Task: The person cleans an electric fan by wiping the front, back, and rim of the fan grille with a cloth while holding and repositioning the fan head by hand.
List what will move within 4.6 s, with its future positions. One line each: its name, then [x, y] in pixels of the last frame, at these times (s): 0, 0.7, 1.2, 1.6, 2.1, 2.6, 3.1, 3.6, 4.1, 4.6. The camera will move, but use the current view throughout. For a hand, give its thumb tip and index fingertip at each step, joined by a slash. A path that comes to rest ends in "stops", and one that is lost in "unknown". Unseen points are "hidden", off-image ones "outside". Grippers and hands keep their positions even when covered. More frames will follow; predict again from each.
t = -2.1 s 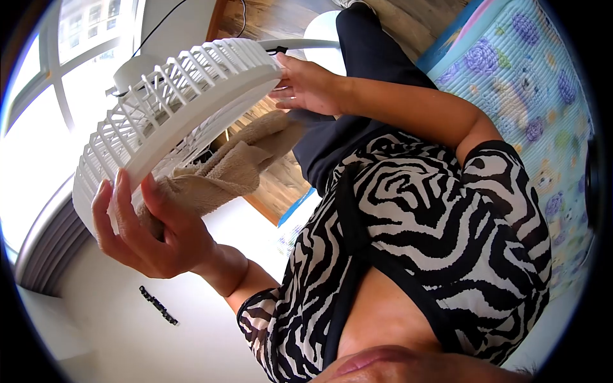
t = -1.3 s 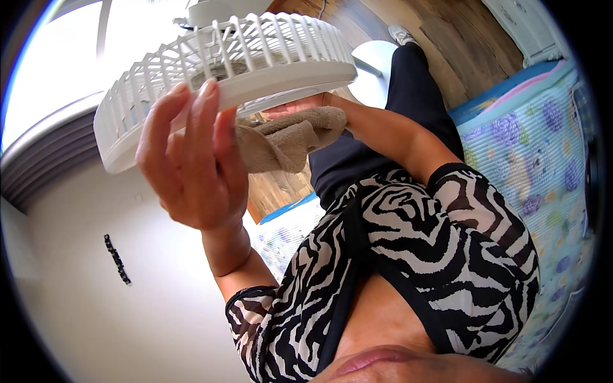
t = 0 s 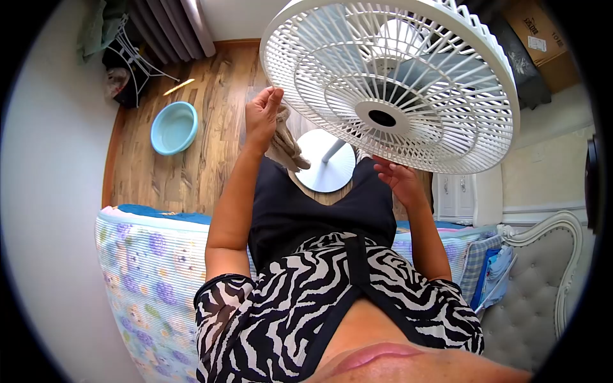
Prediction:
beige cloth: [284, 142] [305, 151] [332, 159] [325, 149] [331, 161] [298, 146] [283, 112] [296, 113] [275, 77] [271, 134]
left hand: [280, 89]/[287, 88] [282, 115]/[292, 118] [314, 154]/[321, 150] [300, 148]/[308, 155] [326, 173]/[322, 163] [280, 135]/[298, 137] [264, 105]/[276, 98] [282, 95]/[287, 85] [275, 93]/[284, 73] [271, 98]/[286, 80]
right hand: [393, 164]/[385, 152] [322, 180]/[322, 161] [358, 147]/[350, 133] [341, 147]/[341, 139] [334, 166]/[336, 153] [362, 148]/[360, 139] [480, 166]/[495, 162] [492, 174]/[502, 145] [487, 174]/[492, 152] [496, 173]/[492, 151]

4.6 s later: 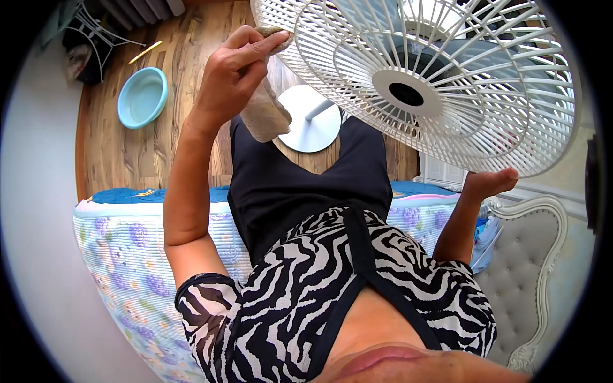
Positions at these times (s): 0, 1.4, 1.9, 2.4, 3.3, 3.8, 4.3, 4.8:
beige cloth: [264, 107] [266, 105] [238, 72] [259, 27] [238, 118] [224, 111] [265, 77] [279, 66]
left hand: [263, 57]/[286, 33] [269, 111]/[273, 79] [241, 72]/[241, 55] [271, 43]/[268, 19] [269, 36]/[293, 17] [250, 46]/[284, 35] [261, 66]/[272, 48] [275, 59]/[275, 44]

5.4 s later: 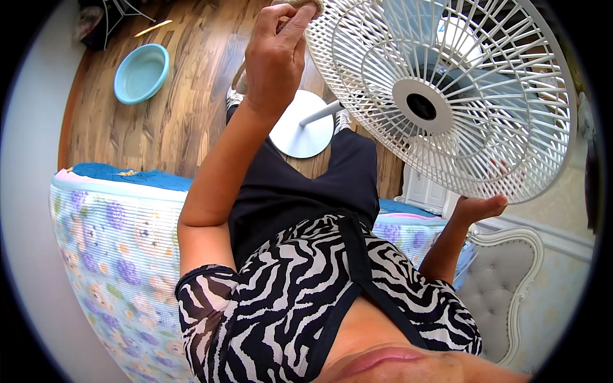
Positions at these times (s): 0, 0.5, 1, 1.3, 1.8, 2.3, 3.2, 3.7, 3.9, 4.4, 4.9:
beige cloth: [297, 8] [273, 111] [256, 95] [266, 97] [306, 2] outside [311, 23] outside outside [283, 88] [267, 75]
left hand: [305, 28]/[318, 7] [299, 23]/[329, 3] [303, 23]/[339, 16] [292, 18]/[321, 5] [316, 12]/outside [304, 17]/outside [309, 17]/[336, 6] [300, 10]/outside [304, 10]/outside [300, 9]/outside [309, 11]/[342, 5]

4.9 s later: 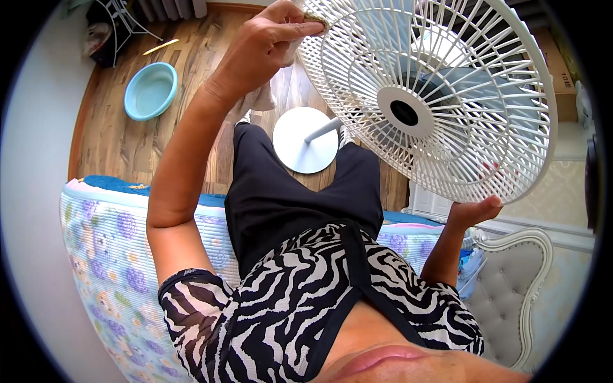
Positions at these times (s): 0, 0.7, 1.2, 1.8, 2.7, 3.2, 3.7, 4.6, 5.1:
beige cloth: [262, 94] [316, 9] [264, 90] [298, 76] [269, 77] [289, 22] [296, 25] [271, 26] [294, 22]
left hand: [296, 34]/[324, 26] [301, 29]/[336, 15] [289, 30]/[321, 29] [294, 59]/[304, 36] [250, 38]/[264, 48] [322, 34]/[312, 25] [297, 48]/[308, 43] [273, 35]/[279, 11] [290, 48]/[306, 35]

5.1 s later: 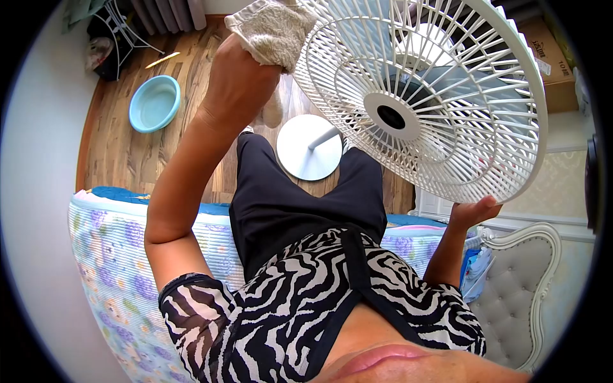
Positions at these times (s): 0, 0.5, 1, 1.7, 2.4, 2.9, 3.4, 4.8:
beige cloth: [273, 36] [275, 42] [282, 61] [281, 44] [321, 76] [312, 74] [327, 69] [362, 85]
left hand: [272, 61]/[285, 47] [261, 43]/[276, 31] [283, 79]/[301, 65] [307, 46]/[308, 29] [341, 94]/[349, 75] [335, 94]/[341, 66] [350, 85]/[359, 59] [327, 75]/[372, 54]

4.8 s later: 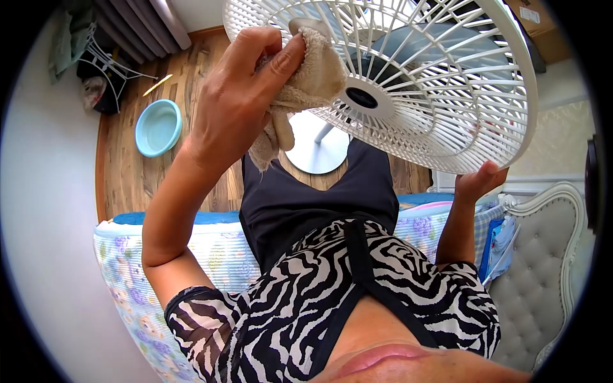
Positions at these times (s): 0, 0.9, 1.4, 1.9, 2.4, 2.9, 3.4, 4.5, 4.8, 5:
white pedestal fan: [370, 82] [369, 80] [370, 74] [361, 75] [366, 72] [366, 76] [367, 75] [369, 73] [369, 66] [369, 66]
beige cloth: [306, 77] [284, 58] [326, 37] [283, 15] [329, 22] [267, 27] [328, 16] [318, 107] [315, 136] [324, 146]
left hand: [273, 77]/[303, 43] [336, 66]/[323, 37] [363, 57]/[374, 35] [298, 51]/[298, 14] [318, 49]/[317, 25] [277, 53]/[280, 10] [320, 47]/[326, 28] [316, 85]/[325, 58] [314, 125]/[312, 110] [329, 148]/[331, 136]
right hand: [495, 167]/[501, 132] [493, 167]/[506, 128] [493, 165]/[508, 125] [490, 166]/[507, 123] [491, 165]/[508, 125] [494, 166]/[510, 126] [492, 165]/[509, 126] [494, 161]/[511, 125] [492, 167]/[515, 130] [481, 203]/[515, 185]

